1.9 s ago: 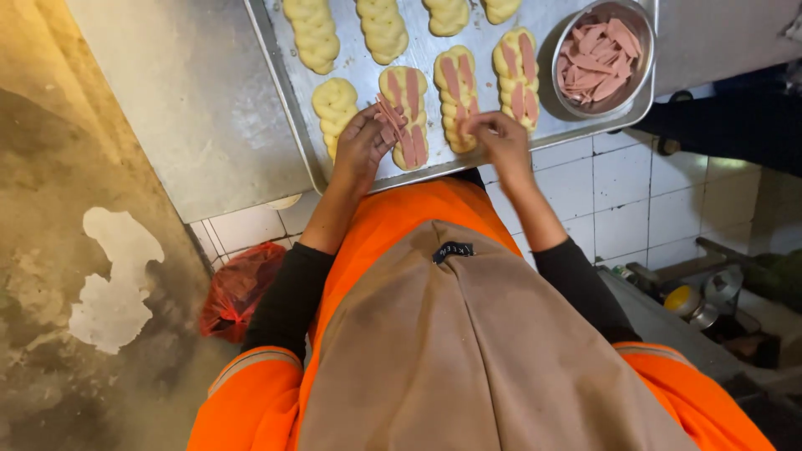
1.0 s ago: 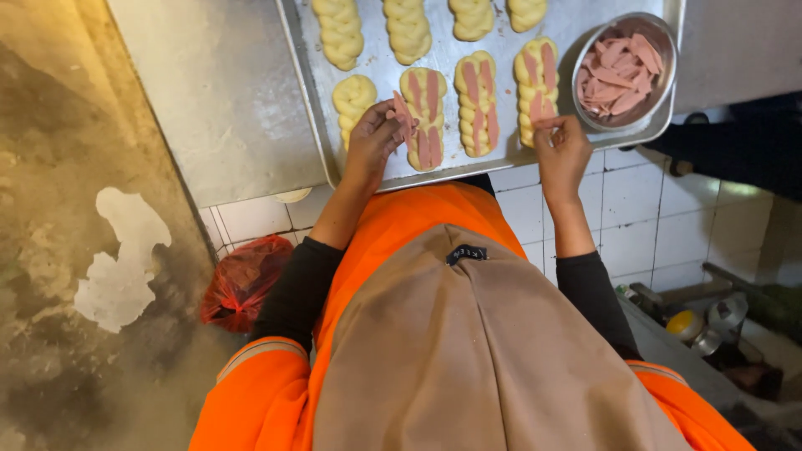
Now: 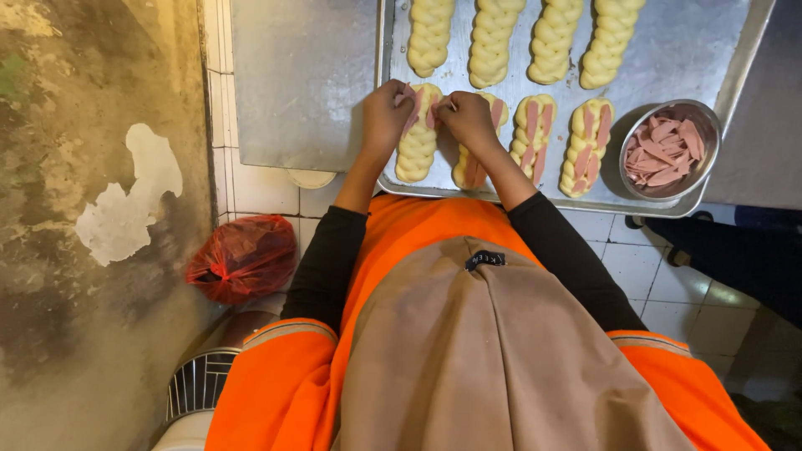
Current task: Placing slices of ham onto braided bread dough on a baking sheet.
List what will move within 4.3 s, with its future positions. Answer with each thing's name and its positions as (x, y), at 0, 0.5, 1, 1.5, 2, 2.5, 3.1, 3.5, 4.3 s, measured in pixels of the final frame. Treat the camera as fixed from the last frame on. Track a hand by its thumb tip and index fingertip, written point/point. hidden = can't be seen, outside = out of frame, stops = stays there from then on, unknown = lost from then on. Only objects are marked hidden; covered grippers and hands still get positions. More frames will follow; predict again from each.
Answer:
bunch of ham slices: (411, 110) (420, 106) (418, 122) (416, 138) (407, 150) hidden hidden hidden hidden
pink ham slice: (431, 115) (430, 99) (430, 110) (431, 122) stops
left hand: (408, 102)/(412, 96) (411, 98)/(405, 101) (399, 106)/(396, 87) (416, 141)/(417, 111) (403, 148)/(392, 108) (413, 152)/(407, 116) (412, 144)/(407, 112) (414, 146)/(412, 119) (421, 176)/(416, 146)
right hand: (439, 109)/(442, 116) (427, 109)/(431, 106) (416, 125)/(417, 105) (420, 131)/(417, 123) (437, 146)/(434, 144) (430, 143)/(430, 141) (436, 163)/(435, 148) (429, 166)/(430, 147) (447, 149)/(453, 134)

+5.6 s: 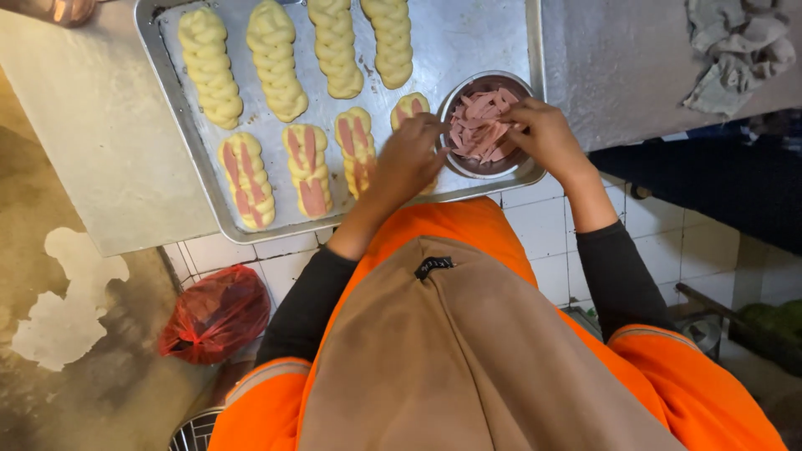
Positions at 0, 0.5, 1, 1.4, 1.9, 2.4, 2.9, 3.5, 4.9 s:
bunch of ham slices: hidden (469, 124) (455, 118) (445, 105) (384, 106) (352, 100) (362, 100) (337, 116) (357, 104)
pink ham slice: hidden hidden hidden hidden (385, 22) outside outside stops
pink ham slice: hidden hidden hidden hidden hidden hidden hidden (359, 89) (349, 10)
left hand: (449, 149)/(449, 128) (460, 140)/(460, 117) (460, 138)/(455, 106) (429, 112)/(436, 100) (376, 110)/(385, 103) (350, 103)/(353, 96) (365, 103)/(367, 98) (340, 117)/(339, 115) (351, 107)/(357, 88)
right hand: (509, 136)/(502, 125) (492, 144)/(488, 127) (459, 124)/(460, 113) (458, 102)/(455, 97) (395, 17)/(390, 19) outside (372, 78)/(370, 82) (364, 73)/(357, 70) (390, 42)/(386, 44)

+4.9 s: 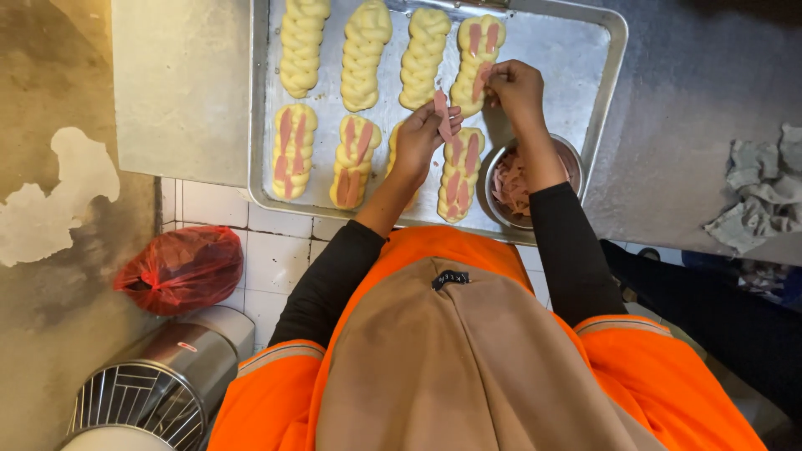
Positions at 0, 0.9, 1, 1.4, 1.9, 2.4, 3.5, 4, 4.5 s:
bunch of ham slices: (442, 115) (455, 113) (455, 112) (455, 111) (456, 117) (447, 93) hidden hidden hidden
pink ham slice: (480, 80) (499, 95) stops
left hand: (437, 116)/(446, 102) (454, 115)/(451, 107) (453, 116)/(451, 106) (455, 117)/(452, 109) (446, 125)/(444, 100) (449, 119)/(441, 95) (449, 90)/(445, 90) (440, 68)/(443, 60) (388, 94)/(378, 56)
right hand: (490, 77)/(487, 77) (463, 108)/(457, 100) (460, 110)/(457, 100) (460, 109)/(457, 101) (472, 109)/(465, 107) (469, 102)/(462, 101) (479, 83)/(482, 72) (456, 67)/(451, 64) (462, 38)/(457, 50)

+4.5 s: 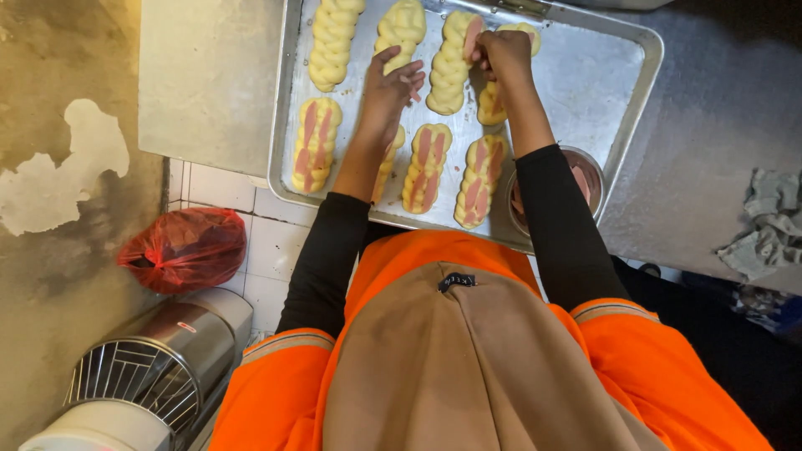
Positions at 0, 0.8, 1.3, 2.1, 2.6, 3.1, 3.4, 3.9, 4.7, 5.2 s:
pink ham slice: hidden hidden hidden (592, 181) (520, 140) (450, 78) (452, 83) (453, 73) (456, 54) (456, 54)
pink ham slice: hidden hidden hidden (624, 188) (563, 158) (491, 116) (474, 99) hidden hidden (483, 77)
left hand: (407, 87)/(399, 49) (463, 31)/(466, 6) (470, 28)/(475, 3) (525, 176)/(539, 161) (504, 138)/(509, 131) (439, 68)/(443, 62) (444, 71)/(445, 61) (457, 80)/(457, 55) (458, 91)/(462, 78) (442, 98)/(450, 87)
right hand: (485, 36)/(478, 48) (583, 115)/(581, 107) (591, 209)/(594, 193) (585, 194)/(583, 182) (534, 153)/(529, 154) (477, 118)/(477, 108) (462, 100)/(465, 93) (466, 100)/(478, 88) (556, 163)/(564, 159) (557, 144)/(565, 146)

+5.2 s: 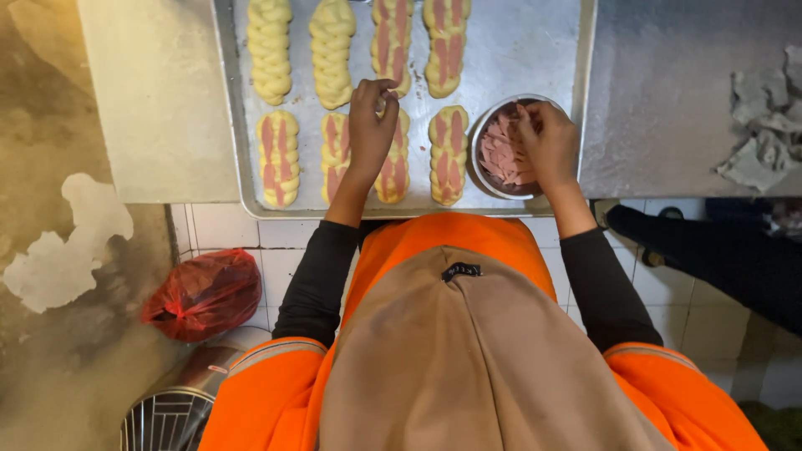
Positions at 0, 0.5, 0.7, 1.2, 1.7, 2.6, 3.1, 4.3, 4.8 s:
bunch of ham slices: hidden hidden hidden hidden hidden (462, 125) (404, 56) (385, 39) (409, 76)
left hand: (393, 99)/(397, 86) (377, 107)/(375, 91) (379, 108)/(380, 85) (390, 112)/(396, 92) (419, 127)/(419, 98) (451, 138)/(454, 124) (358, 51)/(359, 36) (378, 61)/(381, 45) (381, 68)/(380, 64)
right hand: (522, 116)/(531, 116) (391, 74)/(395, 74) (393, 79)/(391, 78) (532, 84)/(522, 77) (541, 178)/(544, 146) (466, 131)/(463, 120) (404, 54)/(403, 53) (388, 51)/(390, 45) (413, 76)/(404, 77)

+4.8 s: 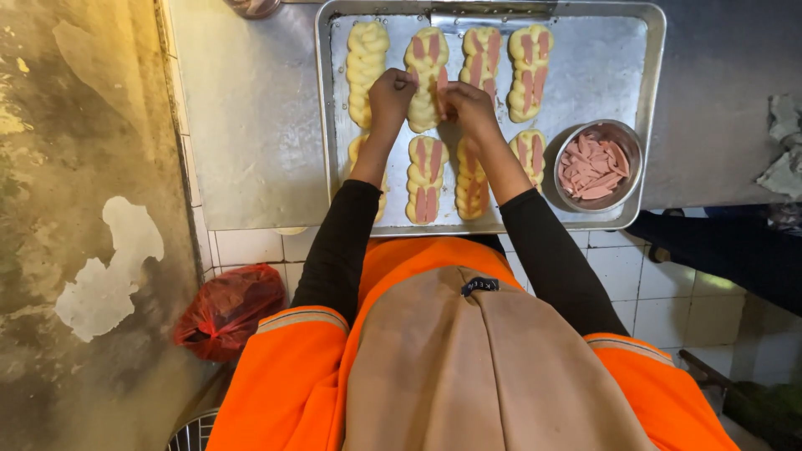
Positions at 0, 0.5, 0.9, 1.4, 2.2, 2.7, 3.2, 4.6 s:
bunch of ham slices: hidden hidden hidden hidden (636, 171) (469, 155) (418, 145) (398, 138)
pink ham slice: hidden hidden hidden hidden hidden hidden (450, 121) (376, 45)
left hand: (412, 86)/(411, 82) (415, 94)/(410, 89) (427, 106)/(408, 74) (405, 155)/(399, 137) (424, 157)/(431, 135) (470, 159)/(471, 155) (415, 147)/(421, 139) (397, 150)/(393, 134)
right hand: (446, 93)/(437, 94) (434, 93)/(431, 99) (444, 93)/(451, 93) (617, 204)/(624, 173) (634, 176)/(641, 168) (473, 172)/(480, 155) (455, 127)/(457, 112) (408, 124)/(408, 119)

